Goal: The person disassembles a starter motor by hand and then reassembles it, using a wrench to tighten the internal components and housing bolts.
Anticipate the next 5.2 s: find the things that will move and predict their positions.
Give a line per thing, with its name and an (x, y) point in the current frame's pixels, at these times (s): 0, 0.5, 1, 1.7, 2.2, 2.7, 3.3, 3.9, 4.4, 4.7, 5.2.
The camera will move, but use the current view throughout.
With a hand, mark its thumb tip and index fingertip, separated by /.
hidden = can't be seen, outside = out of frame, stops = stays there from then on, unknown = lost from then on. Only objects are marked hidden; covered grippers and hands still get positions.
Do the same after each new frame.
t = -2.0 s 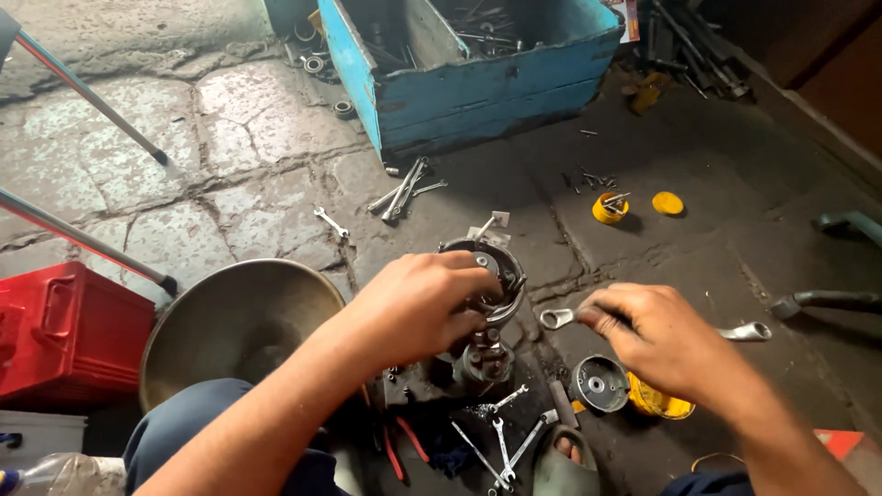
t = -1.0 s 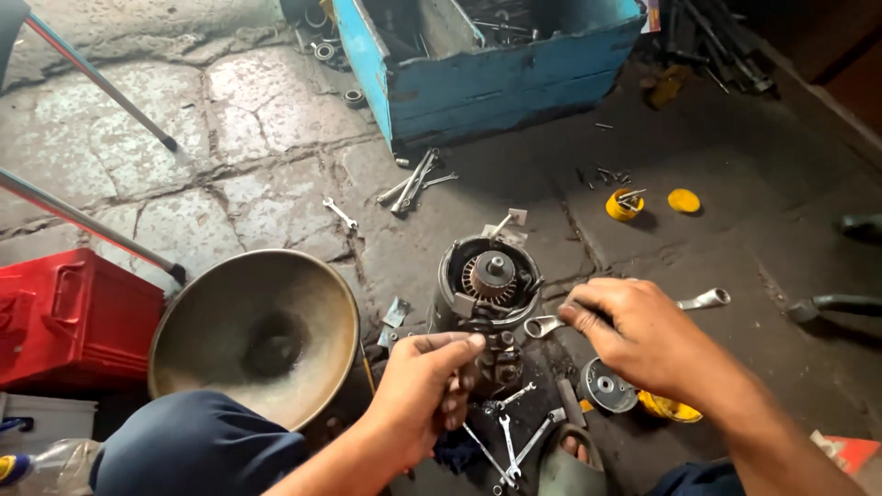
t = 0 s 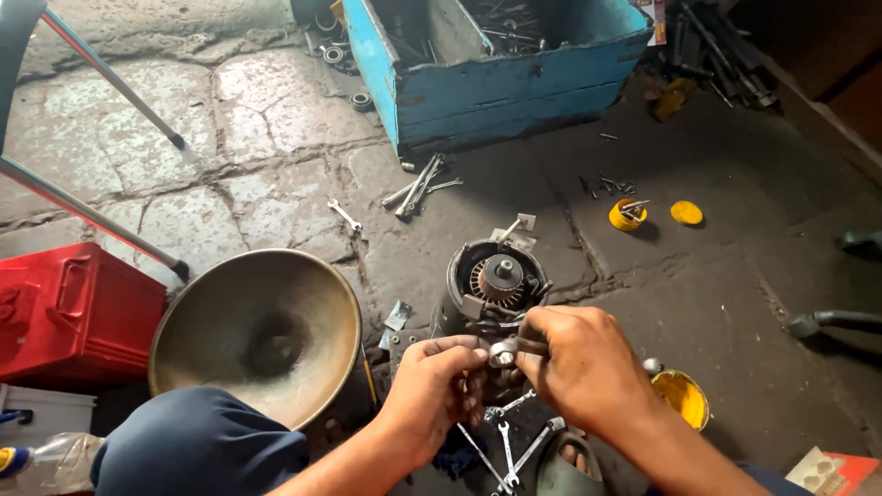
long silver double-ended ring wrench: (576, 358) (625, 339) (612, 300) (607, 287) (581, 374) (607, 304) (661, 370) (610, 382) (626, 299) (604, 290) (622, 315)
left hand: (476, 353)/(480, 358) (445, 329)/(464, 331) (513, 385)/(465, 269) (498, 335)/(479, 272) (496, 333)/(477, 275) (495, 337)/(459, 270) (510, 386)/(546, 342) (494, 379)/(533, 334) (494, 377)/(530, 330) (498, 375)/(532, 331) (497, 370)/(533, 326)
right hand: (517, 350)/(531, 339) (570, 328)/(565, 337) (533, 324)/(539, 316) (535, 317)/(534, 308) (533, 328)/(533, 332) (540, 304)/(541, 315) (560, 327)/(564, 330) (544, 327)/(547, 333) (546, 318)/(546, 318) (540, 316)/(538, 308) (548, 313)/(549, 310)

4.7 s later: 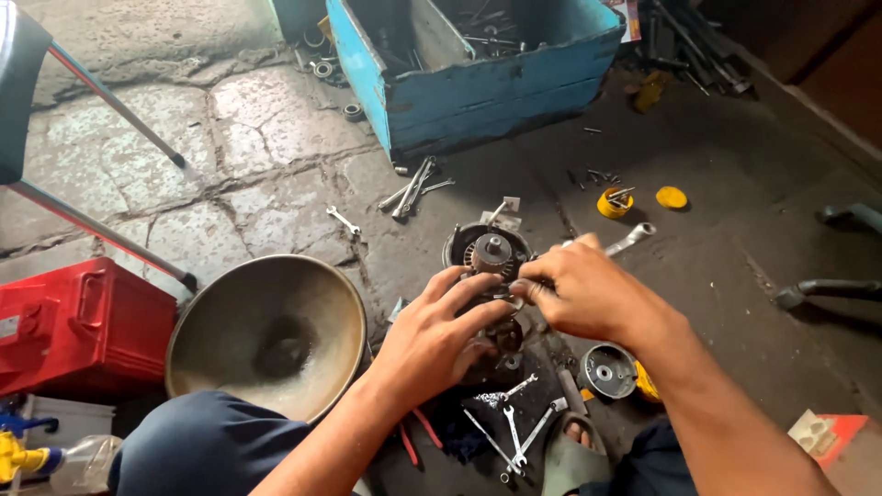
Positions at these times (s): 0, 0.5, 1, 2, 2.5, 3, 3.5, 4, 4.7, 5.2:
long silver double-ended ring wrench: (576, 265) (595, 287) (622, 342) (579, 267) (611, 293) (617, 322) (588, 286) (596, 294) (586, 272) (589, 272)
right hand: (518, 293)/(518, 288) (526, 291)/(529, 290) (523, 297)/(526, 304) (524, 288)/(520, 285) (524, 284)/(525, 285) (515, 287)/(520, 296) (518, 292)/(518, 293) (529, 297)/(528, 291) (537, 309)/(508, 291) (552, 292)/(527, 278)

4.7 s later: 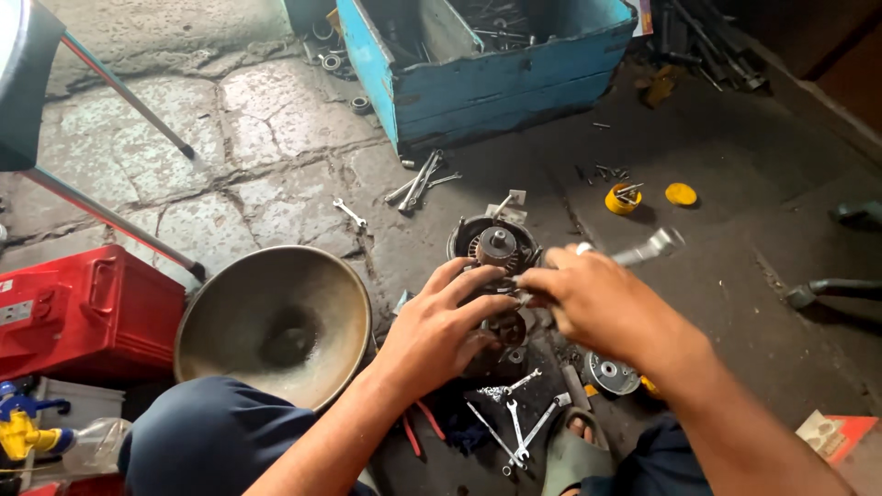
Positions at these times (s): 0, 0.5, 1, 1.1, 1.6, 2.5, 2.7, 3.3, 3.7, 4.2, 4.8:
long silver double-ended ring wrench: (593, 270) (595, 270) (584, 359) (630, 314) (577, 362) (606, 303) (632, 330) (590, 362) (594, 265) (642, 306) (582, 266)
right hand: (542, 307)/(513, 288) (558, 290)/(533, 275) (540, 329)/(543, 311) (547, 314)/(547, 299) (542, 329)/(540, 311) (553, 311)/(521, 294) (559, 336)/(548, 307) (548, 334)/(542, 317) (562, 299)/(524, 282) (556, 308)/(545, 295) (536, 295)/(524, 283)

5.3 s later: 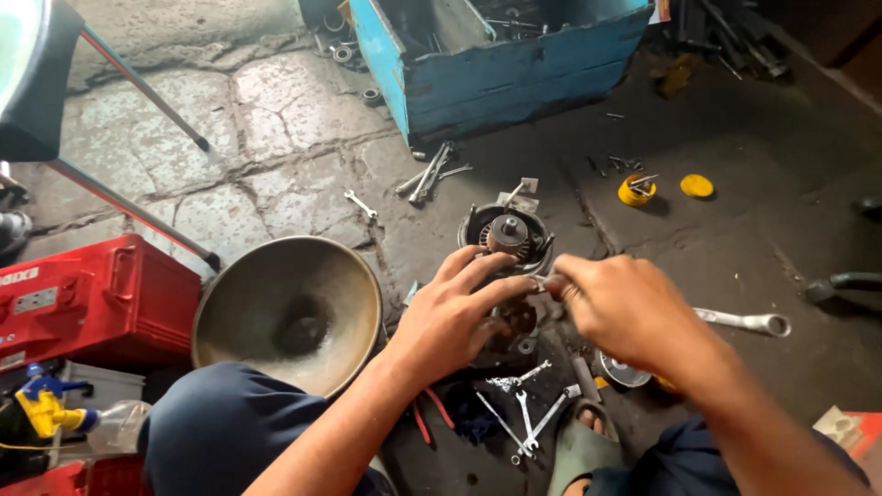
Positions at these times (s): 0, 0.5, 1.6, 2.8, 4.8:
long silver double-ended ring wrench: (657, 304) (618, 302) (632, 346) (632, 320) (629, 292)
right hand: (560, 291)/(555, 286) (547, 285)/(538, 275) (557, 301)/(553, 293) (554, 302)/(526, 276) (579, 270)/(575, 255)

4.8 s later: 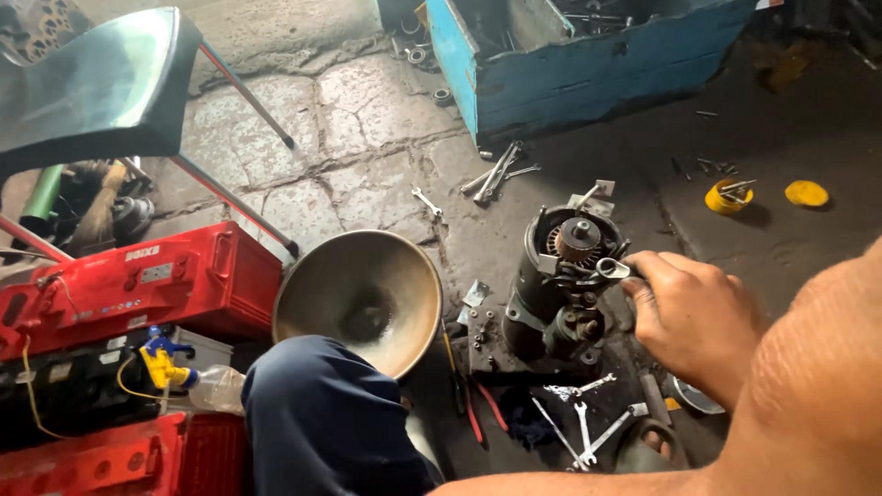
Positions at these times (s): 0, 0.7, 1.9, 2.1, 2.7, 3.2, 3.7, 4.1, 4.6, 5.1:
long silver double-ended ring wrench: (689, 314) (779, 285) (669, 311) (675, 306) (678, 379) (665, 300) (651, 291) (691, 354) (793, 352) (707, 354)
right hand: (634, 286)/(630, 269) (708, 262)/(704, 238) (614, 301)/(606, 289) (593, 299)/(596, 302) (588, 318)/(585, 316) (580, 299)/(581, 295) (586, 290)/(590, 293) (599, 293)/(597, 292) (679, 287)/(677, 288) (619, 308)/(615, 304)

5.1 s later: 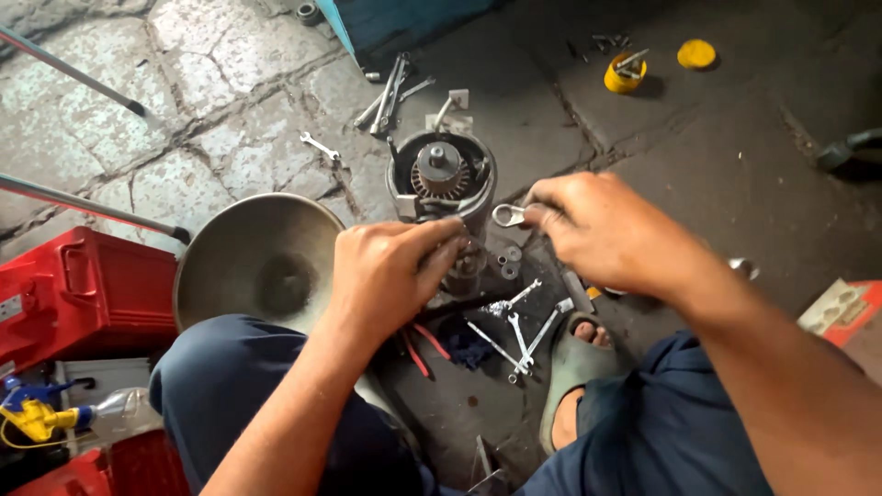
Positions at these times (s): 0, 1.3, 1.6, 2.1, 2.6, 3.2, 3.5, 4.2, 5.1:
long silver double-ended ring wrench: (624, 242) (566, 160) (581, 290) (579, 276) (582, 184) (564, 183) (608, 239) (567, 169) (599, 269)
left hand: (460, 242)/(456, 220) (454, 251)/(430, 267) (448, 261)/(433, 262) (433, 274)/(466, 232) (442, 273)/(473, 229) (445, 284)/(472, 240) (442, 286)/(474, 232) (440, 276)/(468, 224) (438, 272)/(466, 219)
right hand: (530, 216)/(528, 212) (511, 211)/(507, 202) (505, 228)/(522, 257) (499, 237)/(505, 247) (516, 229)/(490, 212) (537, 228)/(495, 205) (541, 250)/(492, 220) (541, 226)/(485, 203) (514, 243)/(491, 217)

